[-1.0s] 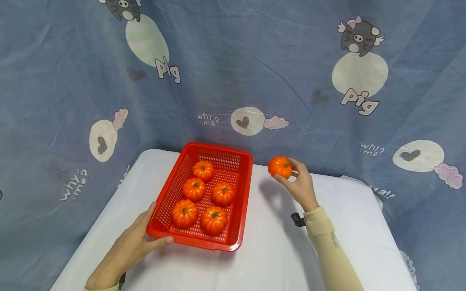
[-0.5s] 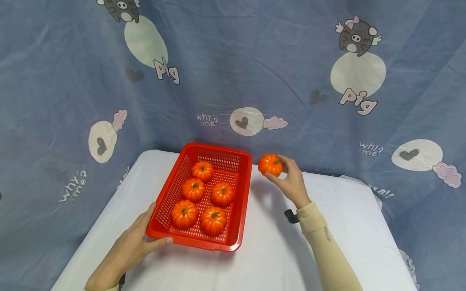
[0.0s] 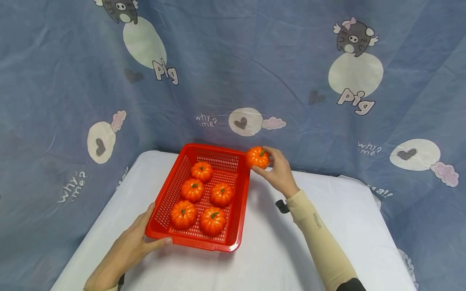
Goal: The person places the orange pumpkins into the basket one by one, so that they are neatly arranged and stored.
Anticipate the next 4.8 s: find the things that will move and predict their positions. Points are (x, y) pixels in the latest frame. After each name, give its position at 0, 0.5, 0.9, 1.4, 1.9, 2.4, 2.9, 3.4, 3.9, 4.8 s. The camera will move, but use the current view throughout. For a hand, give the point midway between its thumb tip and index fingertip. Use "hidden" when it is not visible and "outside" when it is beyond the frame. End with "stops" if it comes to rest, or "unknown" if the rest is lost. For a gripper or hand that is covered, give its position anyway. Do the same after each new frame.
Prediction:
small orange pumpkin: (257, 158) (244, 154) (234, 157) (228, 164) (226, 170) (226, 173) (226, 173) stops
right hand: (250, 157) (236, 154) (227, 157) (221, 164) (219, 170) (219, 171) (219, 172) (220, 173) (219, 171) (249, 166)

